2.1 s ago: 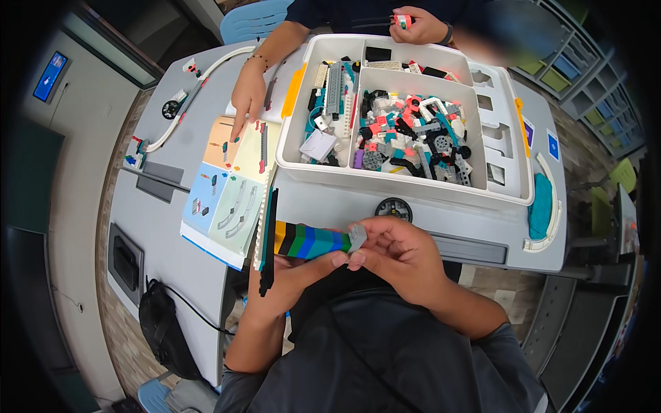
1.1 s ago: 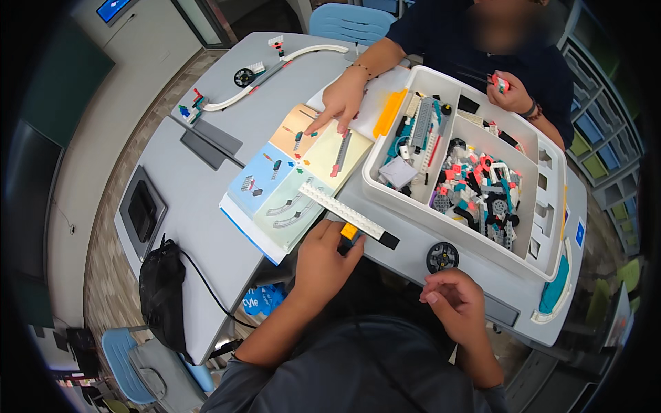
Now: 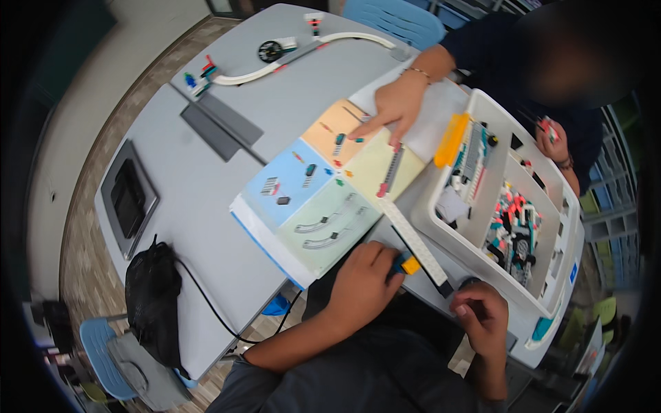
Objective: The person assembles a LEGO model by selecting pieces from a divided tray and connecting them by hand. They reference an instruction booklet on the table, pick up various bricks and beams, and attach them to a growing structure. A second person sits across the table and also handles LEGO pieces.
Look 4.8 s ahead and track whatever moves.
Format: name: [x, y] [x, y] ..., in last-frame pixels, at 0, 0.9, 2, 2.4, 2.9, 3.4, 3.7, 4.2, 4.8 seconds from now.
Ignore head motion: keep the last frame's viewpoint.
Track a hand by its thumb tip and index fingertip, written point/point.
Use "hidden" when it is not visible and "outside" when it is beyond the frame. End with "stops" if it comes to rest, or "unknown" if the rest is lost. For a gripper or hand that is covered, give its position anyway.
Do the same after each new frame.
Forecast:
LEGO assembly with striped brick stack and long white plate: [411, 255] [359, 256] [339, 267] [341, 266] [318, 261] [320, 259] [328, 257] [340, 255] [340, 256]
thin gray LEGO beam with holes: hidden [531, 225] [525, 227] [528, 241] [530, 261] [536, 265] [539, 255] [542, 247] [546, 242]
left hand: [397, 273]/[392, 255] [384, 267]/[371, 256] [367, 270]/[352, 244] [365, 266]/[355, 236] [345, 261]/[336, 235] [346, 257]/[339, 232] [353, 256]/[349, 233] [367, 256]/[359, 239] [368, 257]/[358, 238]
right hand: [457, 307]/[458, 298] [539, 238]/[541, 234] [536, 254]/[537, 236] [513, 248]/[512, 239] [533, 267]/[535, 257] [540, 270]/[540, 260] [541, 265]/[543, 255] [544, 258]/[547, 244] [548, 256]/[553, 245]

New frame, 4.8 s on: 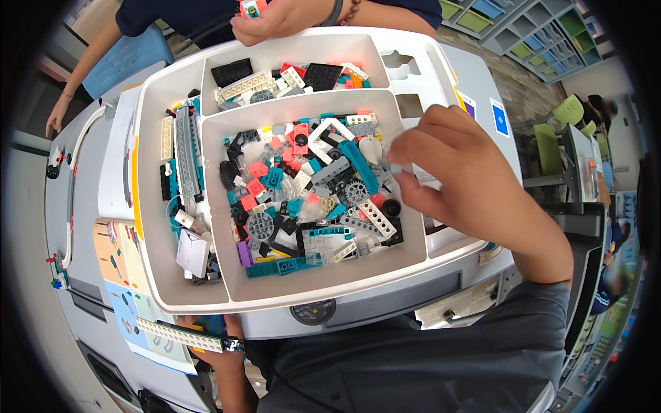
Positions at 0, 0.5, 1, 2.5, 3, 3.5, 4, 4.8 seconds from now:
LEGO assembly with striped brick stack and long white plate: [194, 335] [198, 333] [228, 309] [199, 322] [197, 328] [200, 329] [204, 333] [211, 337]
thin gray LEGO beam with holes: [389, 167] [387, 165] [390, 182] [374, 127] [390, 143] [363, 198] [317, 174] [305, 165]
left hand: [220, 310]/[196, 307] [226, 308]/[202, 307] [249, 300]/[228, 301] [234, 303]/[208, 311] [227, 306]/[207, 309] [232, 307]/[206, 311] [233, 309]/[211, 313] [237, 316]/[209, 308]
right hand: [411, 184]/[405, 165] [409, 176]/[410, 163] [415, 183]/[407, 166] [395, 132]/[396, 118] [408, 145]/[408, 129] [386, 199]/[376, 185] [353, 196]/[336, 183] [331, 174]/[318, 160]

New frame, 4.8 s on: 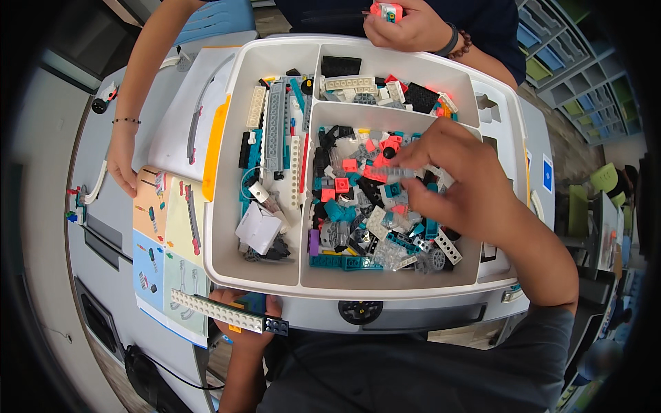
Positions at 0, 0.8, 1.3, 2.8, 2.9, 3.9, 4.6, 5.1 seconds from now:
LEGO assembly with striped brick stack and long white plate: [233, 313] [230, 316] [233, 318] [232, 316] [231, 315] [226, 311] [222, 310] [217, 311]
thin gray LEGO beam with holes: [397, 172] [372, 217] [364, 229] [371, 188] [367, 200] [423, 137] [462, 151] [461, 151]
left hand: [266, 298]/[241, 284] [263, 300]/[233, 282] [266, 299]/[239, 287] [265, 297]/[242, 297] [265, 297]/[240, 296] [262, 294]/[239, 293] [260, 292]/[232, 295] [253, 293]/[224, 293]
right hand: [415, 186]/[412, 171] [396, 221]/[392, 205] [388, 241]/[381, 228] [390, 187]/[393, 170] [389, 198]/[391, 180] [448, 144]/[449, 133] [464, 158]/[472, 149] [469, 164]/[472, 154]

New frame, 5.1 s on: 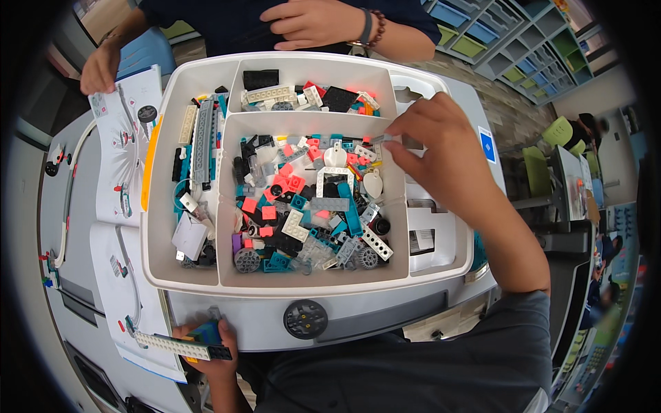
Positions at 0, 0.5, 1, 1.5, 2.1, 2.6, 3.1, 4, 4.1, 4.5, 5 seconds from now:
LEGO assembly with striped brick stack and long white plate: [190, 345] [191, 345] [189, 346] [186, 347] [183, 349] [181, 348] [186, 345] [208, 332] [206, 332] [190, 329] [192, 347]
thin gray LEGO beam with holes: [384, 138] [390, 157] [380, 199] [362, 174] [394, 234] [364, 233] [347, 217] [369, 210] [372, 236] [361, 258] [366, 261]
left hand: [220, 321]/[192, 327] [218, 322]/[191, 325] [217, 324]/[190, 325] [213, 324]/[188, 325] [211, 327]/[178, 326] [208, 327]/[174, 321] [218, 323]/[189, 323] [237, 317]/[211, 325] [234, 318]/[210, 325] [222, 316]/[202, 320] [221, 326]/[199, 318]
right hand: [395, 149]/[396, 138] [407, 160]/[411, 149] [401, 196]/[406, 187] [382, 176]/[388, 167] [418, 233]/[412, 221] [389, 229]/[387, 219] [374, 211]/[371, 202] [389, 207]/[384, 193] [393, 233]/[386, 219] [398, 289]/[393, 273] [423, 166]/[421, 143]

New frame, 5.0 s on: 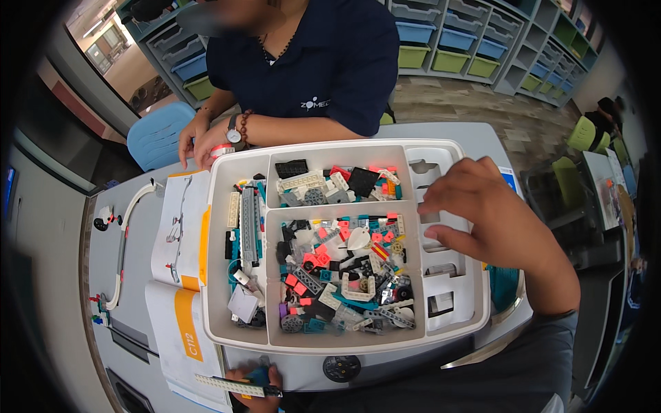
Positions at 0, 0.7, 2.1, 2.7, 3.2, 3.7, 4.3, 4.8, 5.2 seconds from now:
LEGO assembly with striped brick stack and long white plate: [242, 385] [264, 391] [278, 394] [278, 393] [290, 387] [293, 369] [289, 380] [288, 373] [285, 371]
small white paper square: [243, 304] [243, 304] [248, 319] [258, 322] stops
small round teal LEGO piece: hidden hidden [245, 305] [245, 305] hidden hidden hidden hidden [207, 274]
left hand: [271, 369]/[251, 362] [287, 372]/[269, 375] [293, 373]/[276, 375] [295, 374]/[275, 377] [297, 376]/[283, 375] [298, 368]/[281, 364] [295, 370]/[280, 375] [294, 367]/[276, 368] [290, 365]/[274, 370]
right hand: [434, 236]/[430, 215] [368, 234]/[352, 213] [288, 313]/[260, 305] [275, 297]/[262, 296] [266, 307]/[267, 303] [272, 300]/[270, 292] [287, 305]/[285, 303] [221, 298]/[221, 291] [198, 269]/[201, 264]

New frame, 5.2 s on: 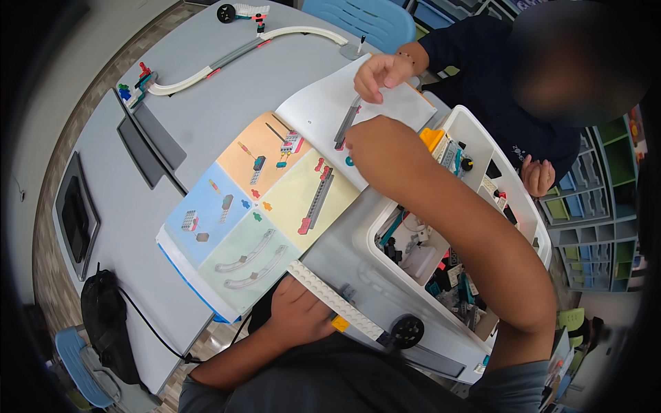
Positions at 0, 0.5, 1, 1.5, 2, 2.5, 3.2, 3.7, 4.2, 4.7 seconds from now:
LEGO assembly with striped brick stack and long white plate: [340, 308] [315, 300] [318, 268] [340, 272] [332, 273] [320, 279] [338, 254] [317, 251] [345, 264] [345, 330]
small round teal LEGO piece: [350, 161] [283, 82] stops
wide gray LEGO plate: hidden [451, 252] [451, 252] [451, 252] [451, 252] [451, 252] [451, 252] [451, 252] [454, 242] [382, 342]
left hand: [345, 304]/[333, 301] [331, 298]/[319, 294] [329, 287]/[329, 276] [346, 288]/[333, 279] [339, 288]/[337, 272] [337, 291]/[332, 274] [339, 284]/[319, 276] [322, 283]/[316, 270] [347, 292]/[336, 276] [360, 355]/[358, 328]
right hand: [357, 151]/[361, 149] [505, 292]/[510, 280] [496, 221]/[501, 230] [450, 327]/[462, 313] [445, 327]/[455, 322] [444, 353]/[453, 352] [449, 393]/[457, 393] [472, 299]/[479, 293] [462, 262]/[473, 245] [376, 361]/[375, 342]

